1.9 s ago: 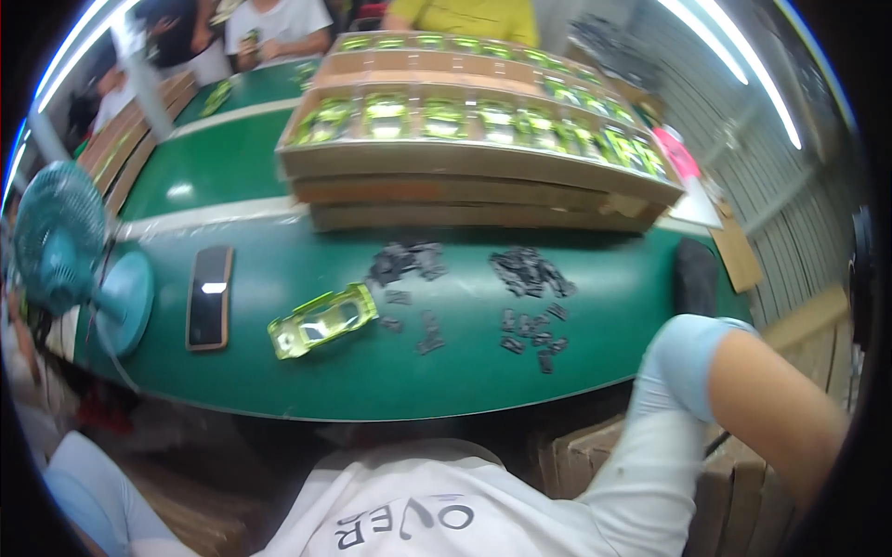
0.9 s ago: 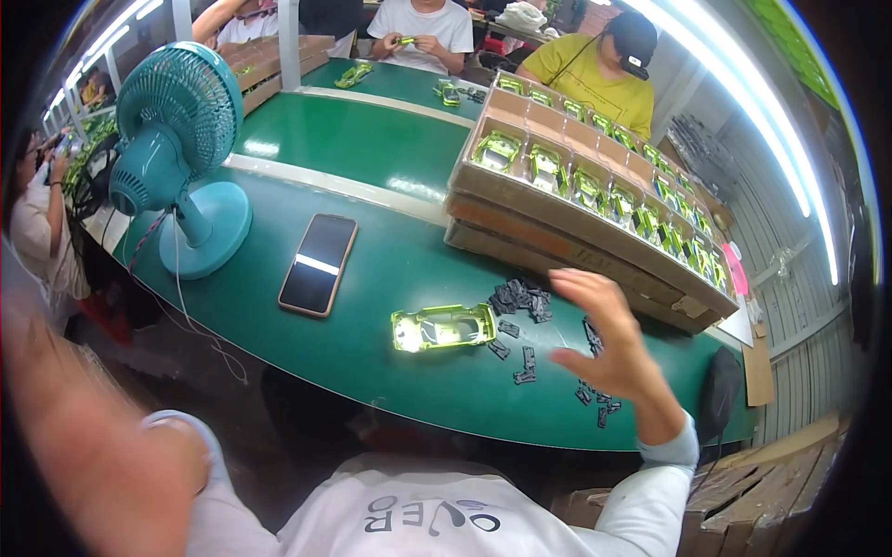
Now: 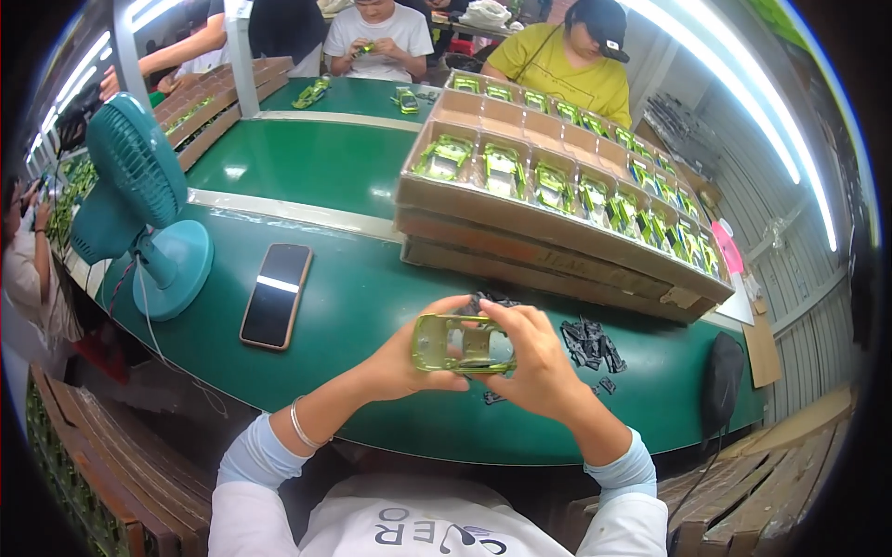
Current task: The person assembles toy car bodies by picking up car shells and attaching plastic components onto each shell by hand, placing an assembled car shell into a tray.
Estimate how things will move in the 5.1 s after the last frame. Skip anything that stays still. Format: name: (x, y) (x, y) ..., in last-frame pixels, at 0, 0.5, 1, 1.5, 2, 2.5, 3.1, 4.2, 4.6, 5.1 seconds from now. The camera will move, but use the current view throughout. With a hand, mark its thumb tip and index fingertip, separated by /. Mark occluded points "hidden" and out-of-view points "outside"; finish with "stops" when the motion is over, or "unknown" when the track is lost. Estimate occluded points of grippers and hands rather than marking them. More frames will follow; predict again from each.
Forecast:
green toy car shell: (463, 344) (507, 360) (505, 364) (505, 364) (505, 380) (492, 361) (490, 358) (492, 361) (501, 342) (494, 369)
left hand: (465, 386)/(464, 301) (496, 396)/(516, 328) (504, 403)/(515, 342) (494, 398)/(519, 340) (486, 410)/(519, 359) (489, 399)/(501, 342) (495, 399)/(494, 330) (495, 410)/(493, 332) (503, 395)/(499, 318) (501, 393)/(501, 331)
right hand: (484, 373)/(484, 304) (528, 384)/(531, 362) (518, 392)/(509, 371) (519, 393)/(513, 369) (517, 400)/(503, 385) (506, 396)/(495, 378) (500, 392)/(502, 375) (497, 401)/(508, 394) (505, 384)/(510, 387) (510, 394)/(514, 379)

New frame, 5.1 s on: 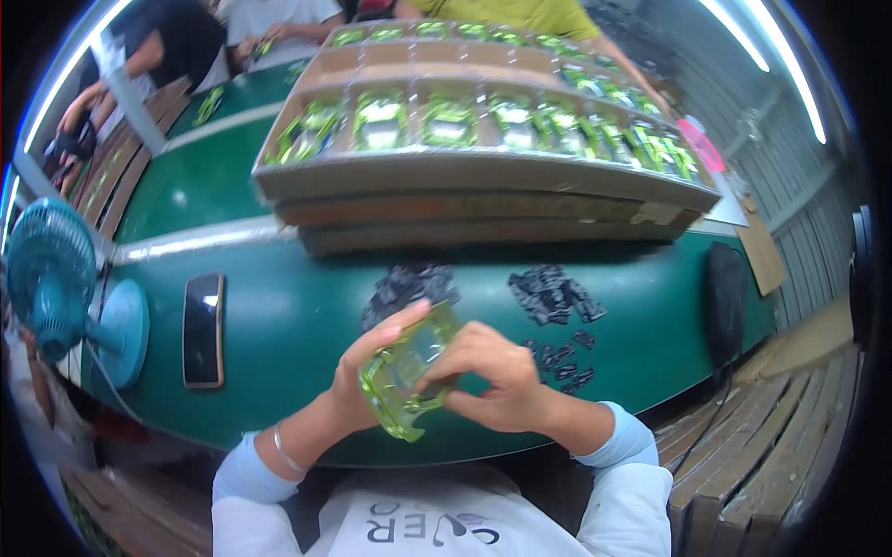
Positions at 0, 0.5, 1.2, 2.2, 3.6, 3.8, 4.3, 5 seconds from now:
green toy car shell: (410, 369) (423, 394) (427, 361) (439, 313) (440, 338) (428, 329) stops
left hand: (434, 389)/(399, 326) (432, 389)/(411, 367) (450, 399)/(411, 318) (461, 370)/(403, 296) (465, 389)/(419, 328) (455, 374)/(411, 313) (449, 375)/(405, 313) (452, 379)/(407, 280)
right hand: (442, 391)/(434, 379) (448, 413)/(431, 403) (438, 397)/(439, 381) (456, 341)/(443, 326) (470, 331)/(471, 318) (457, 328)/(455, 314) (461, 335)/(469, 336) (461, 365)/(464, 380)

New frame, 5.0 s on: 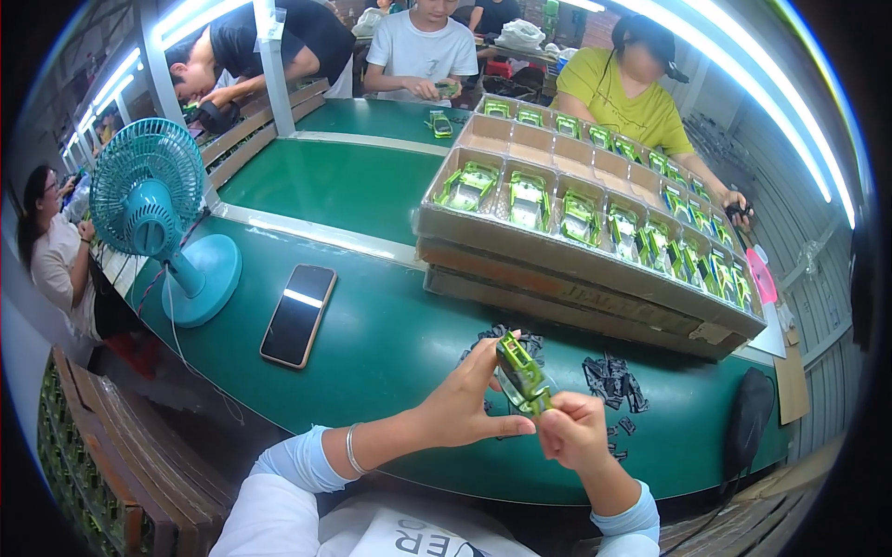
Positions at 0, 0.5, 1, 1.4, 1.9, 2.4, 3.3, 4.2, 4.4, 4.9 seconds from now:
green toy car shell: (523, 376) (485, 345) (454, 345) (488, 383) (488, 383) (493, 386) (504, 396) (513, 401) stops
small black plastic part: hidden hidden (584, 424) (584, 422) (558, 419) (548, 428) (516, 386) stops
left hand: (528, 425)/(519, 336) (481, 361)/(476, 313) (422, 314)/(463, 296) (476, 361)/(497, 345) (476, 369)/(497, 349) (483, 373)/(499, 347) (507, 434)/(513, 362) (514, 431)/(516, 372) (516, 431)/(514, 373) (510, 440)/(513, 368)
right hand: (542, 414)/(537, 429) (582, 388)/(567, 405) (589, 394)/(589, 389) (592, 434)/(589, 416) (568, 422)/(570, 421) (558, 431)/(565, 426) (522, 398)/(529, 397) (520, 388)/(534, 394) (521, 390)/(537, 388) (525, 396)/(544, 391)

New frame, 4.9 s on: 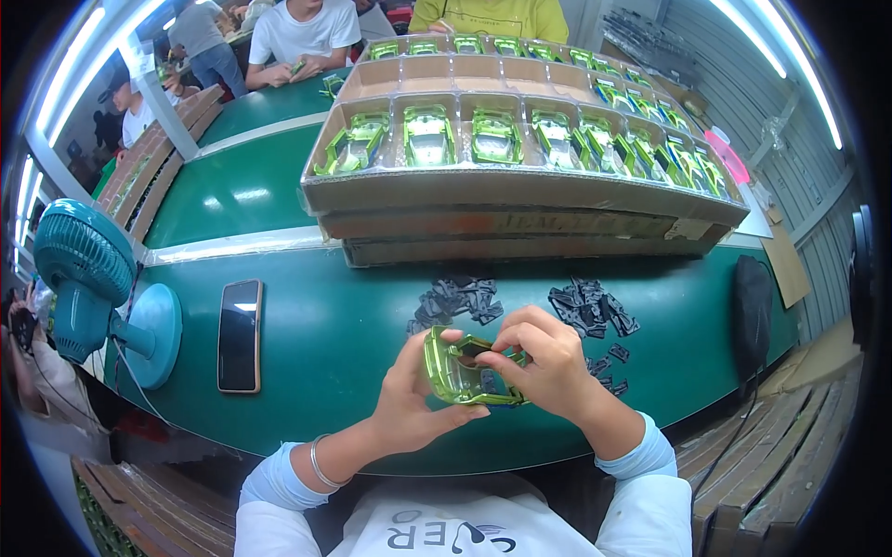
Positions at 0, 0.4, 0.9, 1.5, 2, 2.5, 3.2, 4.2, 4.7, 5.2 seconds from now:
green toy car shell: (471, 370) (470, 375) (471, 378) (475, 375) (477, 363) (500, 344) (484, 332) (477, 344) (468, 340) (450, 318)
left hand: (481, 414)/(459, 333) (480, 420)/(462, 336) (476, 427)/(476, 345) (478, 413)/(477, 333) (474, 399)/(471, 322) (482, 351)/(495, 302) (438, 315)/(502, 335) (432, 322)/(491, 347) (423, 327)/(484, 342) (394, 311)/(459, 319)
right hand: (485, 358)/(506, 348) (484, 366)/(498, 348) (486, 369)/(491, 357) (484, 363)/(489, 361) (484, 356)/(491, 358) (514, 328)/(501, 321) (505, 352)/(494, 337) (511, 359)/(499, 366) (506, 353)/(516, 354) (494, 348)/(486, 328)

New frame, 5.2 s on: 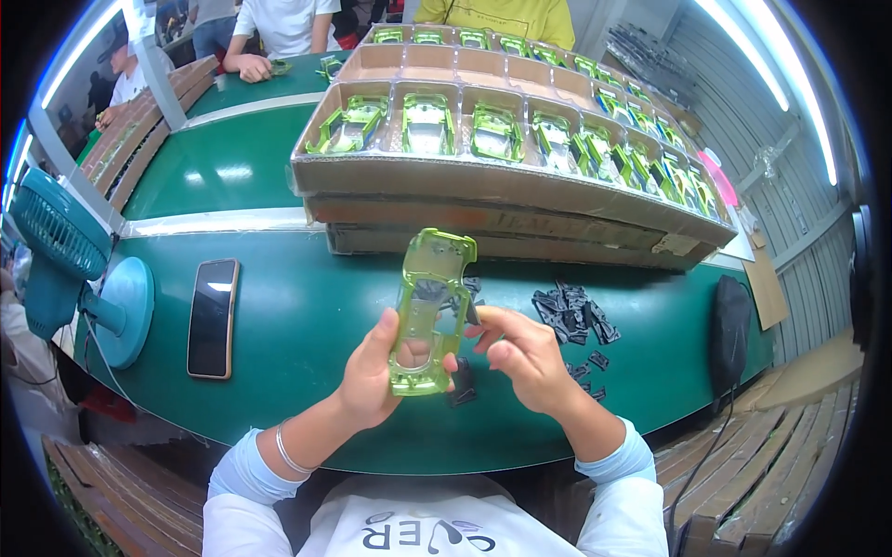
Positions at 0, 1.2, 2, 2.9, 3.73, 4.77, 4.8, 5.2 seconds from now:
green toy car shell: (432, 312) (495, 337) (492, 347) (478, 368) (431, 330) (455, 347) (455, 347) (444, 345)
left hand: (375, 300)/(441, 313) (446, 350)/(454, 336) (455, 343)/(471, 338) (451, 366)/(472, 348) (393, 338)/(441, 322) (412, 343)/(457, 336) (413, 343)/(456, 336) (400, 329)/(449, 325)
right hand: (477, 346)/(469, 325) (530, 321)/(469, 290) (530, 334)/(457, 306) (517, 362)/(428, 332) (499, 325)/(464, 325) (504, 335)/(461, 325) (505, 336)/(461, 326) (504, 348)/(459, 339)

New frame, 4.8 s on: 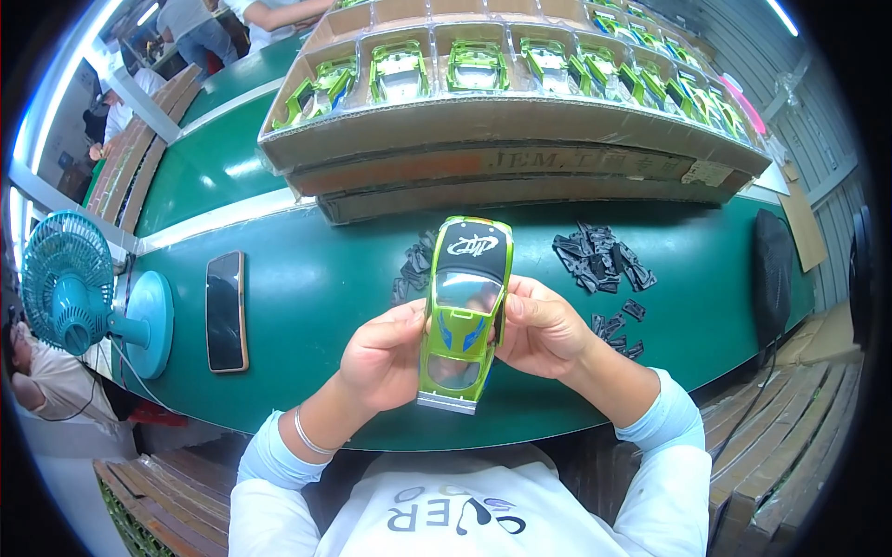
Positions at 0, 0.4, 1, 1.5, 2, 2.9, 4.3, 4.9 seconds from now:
green toy car shell: (464, 312) (451, 311) (463, 327) (476, 288) outside (341, 34) stops
green toy car shell: (316, 92) (316, 92) (316, 92) (316, 92) (316, 92) (315, 108) (335, 367) (335, 371)
left hand: (413, 313)/(465, 299) (399, 299)/(454, 288) (405, 315)/(462, 309) (440, 318)/(464, 285) (352, 6)/(326, 17) (356, 93)/(329, 94) (328, 375)/(346, 313) (350, 412)/(305, 354)
right hand: (513, 297)/(466, 288) (512, 311)/(464, 304) (504, 363)/(477, 346) (491, 312)/(475, 303) (475, 307)/(471, 318) (476, 298)/(481, 301) (497, 329)/(499, 315) (499, 330)/(489, 319)

